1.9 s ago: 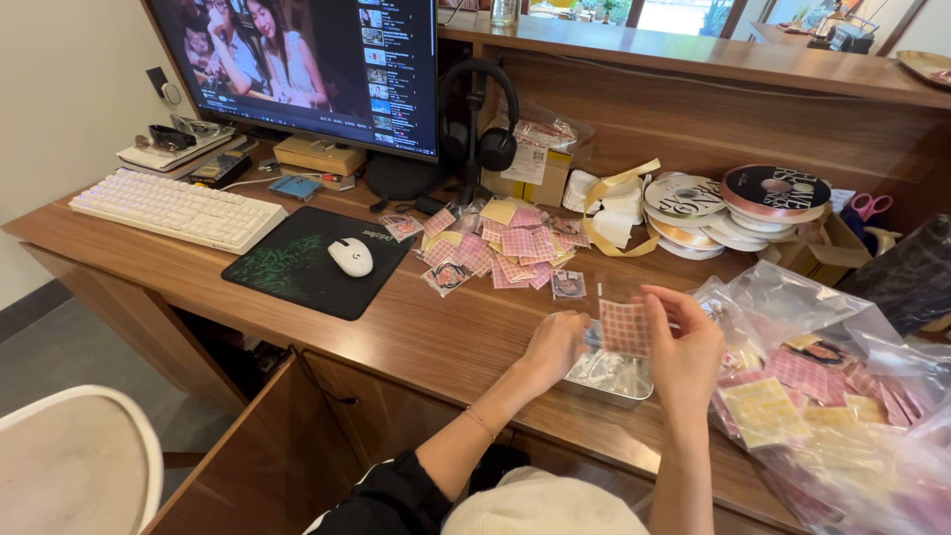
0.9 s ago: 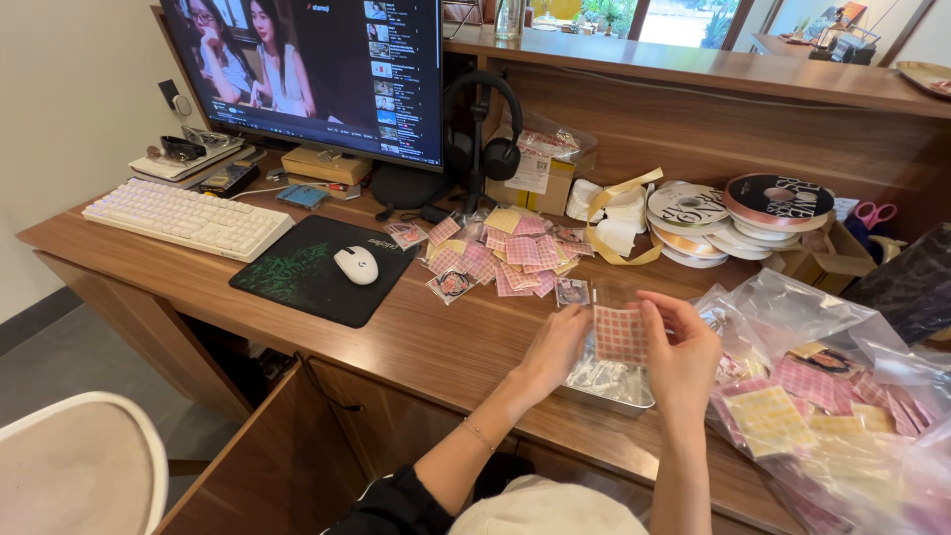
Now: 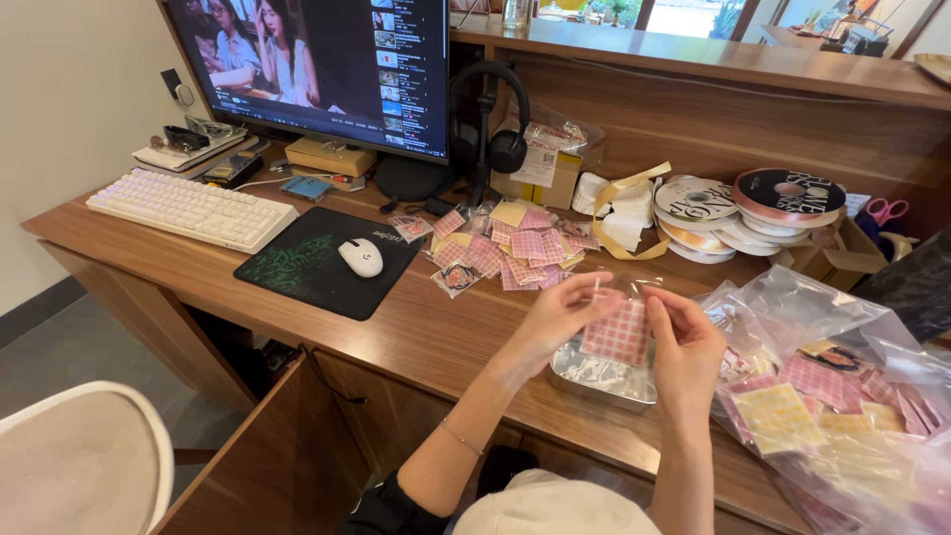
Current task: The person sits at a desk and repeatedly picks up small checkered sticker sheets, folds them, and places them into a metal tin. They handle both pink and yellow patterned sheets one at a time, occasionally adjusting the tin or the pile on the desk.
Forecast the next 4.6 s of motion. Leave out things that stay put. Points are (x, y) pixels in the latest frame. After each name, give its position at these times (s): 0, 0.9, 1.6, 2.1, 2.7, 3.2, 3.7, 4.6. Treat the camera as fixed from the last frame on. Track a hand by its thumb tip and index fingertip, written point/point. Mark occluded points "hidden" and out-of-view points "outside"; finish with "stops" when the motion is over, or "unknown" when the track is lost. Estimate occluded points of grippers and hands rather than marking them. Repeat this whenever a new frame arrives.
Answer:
pink checkered sticker packet: (615, 330) (592, 333) (589, 332) (583, 328) (584, 324) (578, 328) (665, 330) hidden
left hand: (620, 306)/(613, 280) (578, 300)/(592, 288) (574, 302)/(585, 298) (591, 305)/(591, 293) (592, 308)/(589, 292) (580, 318)/(584, 299) (516, 270)/(525, 261) (563, 294)/(588, 285)
right hand: (647, 299)/(646, 282) (617, 308)/(618, 290) (624, 318)/(616, 308) (627, 318)/(613, 307) (645, 315)/(647, 272) (587, 329)/(615, 285) (713, 343)/(732, 316) (760, 381)/(809, 355)

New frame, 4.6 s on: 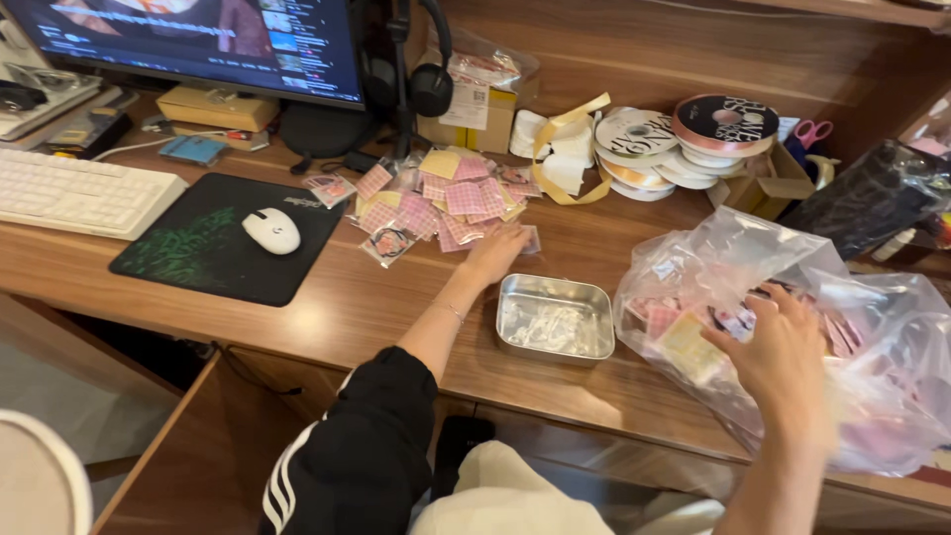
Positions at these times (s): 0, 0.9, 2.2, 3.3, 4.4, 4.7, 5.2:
pink checkered sticker packet: (526, 239) (544, 319) (648, 352) (565, 353) (562, 346) (558, 344) (552, 340)
left hand: (505, 252)/(530, 240) (528, 293)/(530, 276) (524, 289)/(525, 286) (581, 329)/(587, 306) (562, 318)/(572, 313) (554, 314)/(566, 315) (553, 306)/(566, 313)
right hand: (706, 331)/(751, 298) (565, 296)/(569, 286) (687, 336)/(688, 320) (607, 328)/(611, 304) (599, 331)/(605, 305) (606, 335)/(597, 324) (599, 335)/(584, 327)

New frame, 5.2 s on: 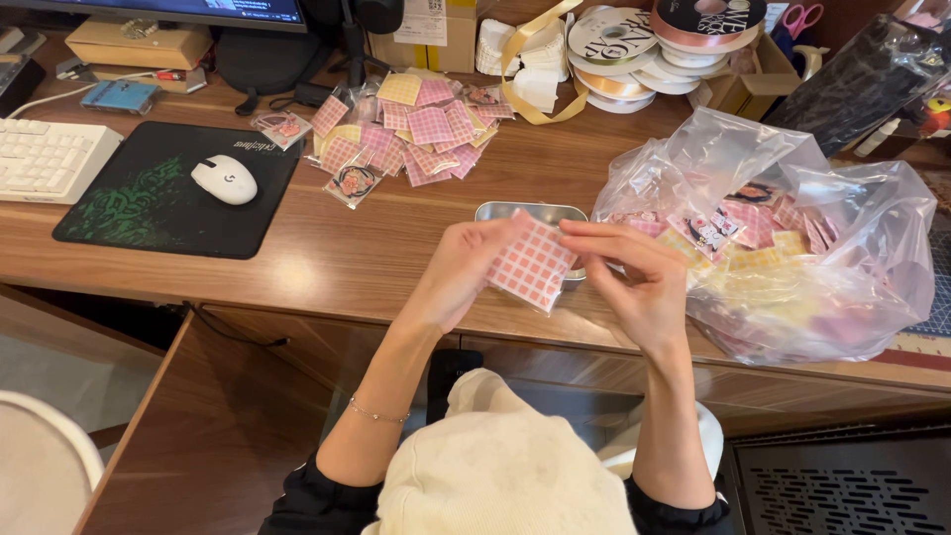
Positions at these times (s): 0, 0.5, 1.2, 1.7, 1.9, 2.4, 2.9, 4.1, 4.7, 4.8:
pink checkered sticker packet: (532, 262) (541, 253) (553, 261) hidden hidden hidden hidden hidden hidden hidden
yellow checkered sticker packet: (354, 181) (354, 181) (354, 181) (354, 181) (348, 183) (382, 210) (496, 258) (563, 276) (548, 306) (549, 302)
left hand: (529, 225)/(544, 232) (544, 235)/(552, 223) (520, 236)/(518, 220) (354, 213)/(345, 199) (360, 193)/(340, 171) (385, 204)/(389, 200) (475, 224)/(469, 194) (539, 245)/(545, 232) (525, 257)/(531, 247) (525, 250)/(529, 245)
right hand: (578, 250)/(561, 241) (556, 254)/(583, 200) (588, 256)/(593, 238) (713, 224)/(742, 194) (763, 238)/(765, 180) (544, 245)/(530, 214) (538, 217)/(533, 201) (571, 243)/(555, 235) (538, 269)/(523, 258) (539, 266)/(521, 256)

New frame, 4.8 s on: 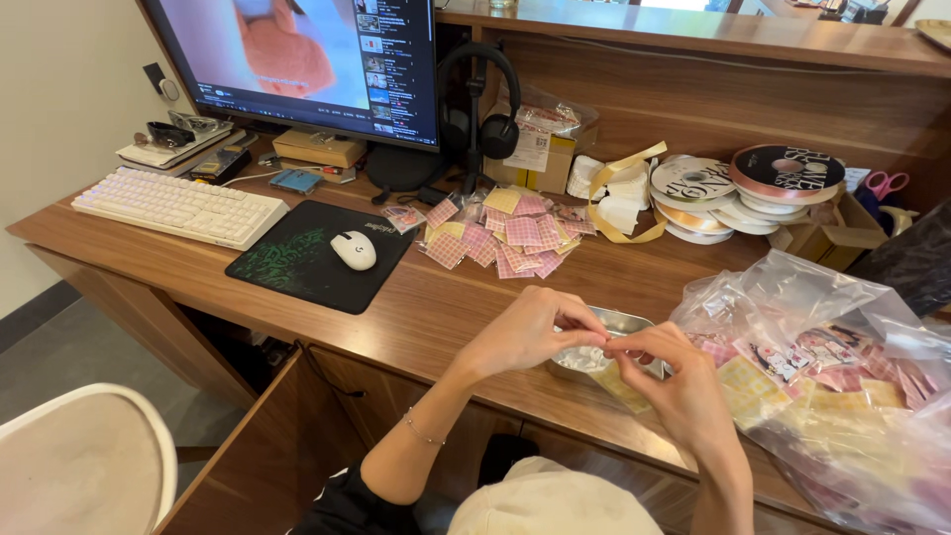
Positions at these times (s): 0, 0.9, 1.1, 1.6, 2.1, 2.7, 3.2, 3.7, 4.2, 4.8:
yellow checkered sticker packet: (627, 385) (684, 362) (658, 357) (612, 345) (594, 344) (596, 345) (596, 334) (587, 332) (591, 333) (607, 358)
left hand: (605, 343)/(609, 340) (563, 327)/(561, 311) (553, 321)/(551, 316) (579, 294)/(583, 272) (602, 319)/(594, 286) (593, 307)/(603, 296) (572, 298)/(592, 293) (592, 308)/(590, 292) (595, 312)/(593, 292) (608, 340)/(614, 328)
right hand: (615, 360)/(600, 348) (707, 335)/(709, 320) (677, 329)/(680, 313) (643, 318)/(645, 302) (631, 313)/(637, 295) (625, 311)/(631, 293) (631, 316)/(627, 304) (625, 325)/(614, 316) (644, 321)/(638, 286) (627, 365)/(639, 337)

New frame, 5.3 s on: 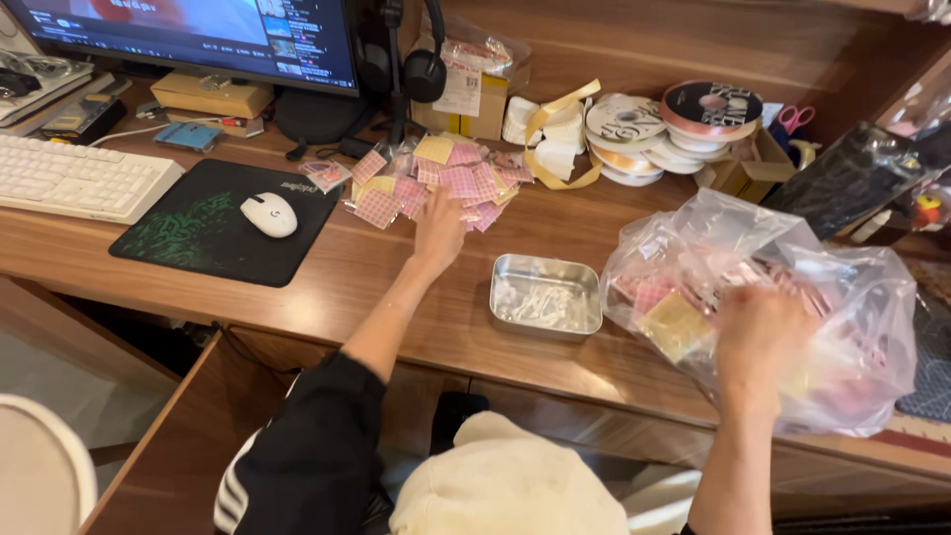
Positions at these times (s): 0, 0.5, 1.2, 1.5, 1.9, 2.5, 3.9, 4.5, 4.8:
pink checkered sticker packet: hidden (436, 183) (499, 303) (514, 327) (520, 341) (637, 298) (556, 310) (551, 302) (553, 297)
left hand: (461, 221)/(459, 207) (448, 203)/(459, 186) (499, 325)/(503, 298) (526, 286)/(535, 264) (507, 306)/(517, 289) (527, 259)/(526, 253) (553, 275)/(561, 259) (543, 262)/(549, 246) (531, 257)/(549, 242)
right hand: (743, 313)/(736, 313) (632, 324)/(621, 300) (526, 280)/(535, 250) (534, 295)/(531, 270) (522, 320)/(511, 308) (676, 268)/(660, 264) (579, 276)/(585, 247) (581, 275)/(588, 253) (593, 274)/(593, 264)

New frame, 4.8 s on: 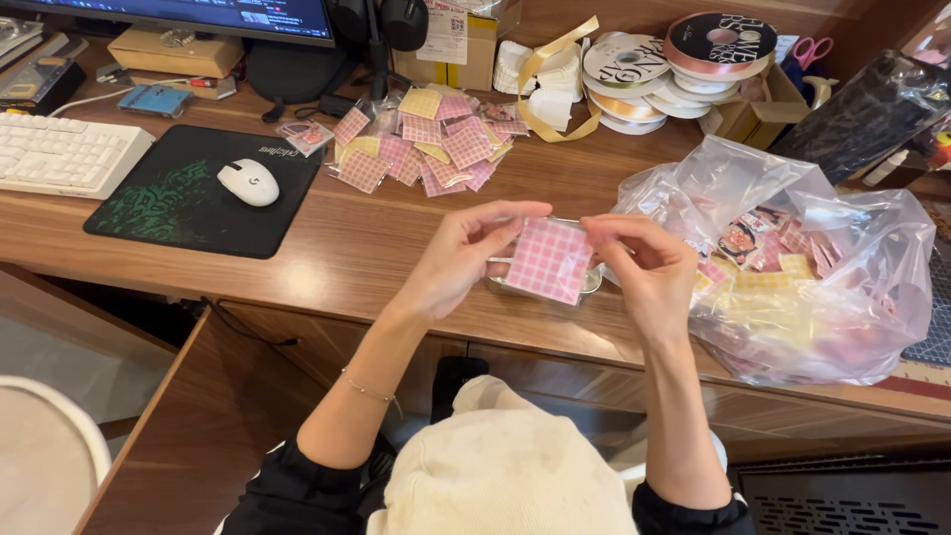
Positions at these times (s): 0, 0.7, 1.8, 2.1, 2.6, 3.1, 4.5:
pink checkered sticker packet: (548, 260) (544, 266) (678, 250) hidden hidden hidden hidden
pink checkered sticker packet: hidden hidden hidden hidden (473, 146) (480, 213) (558, 295)
left hand: (524, 219)/(544, 201) (549, 238)/(539, 192) (550, 249)/(556, 229) (405, 210)/(399, 197) (491, 163)/(481, 149) (475, 199)/(443, 195) (577, 287)/(556, 257)
right hand: (591, 234)/(591, 224) (589, 243)/(575, 235) (735, 241)/(726, 242) (768, 251)/(748, 245) (745, 231)/(729, 213) (545, 243)/(534, 221) (582, 269)/(575, 260)

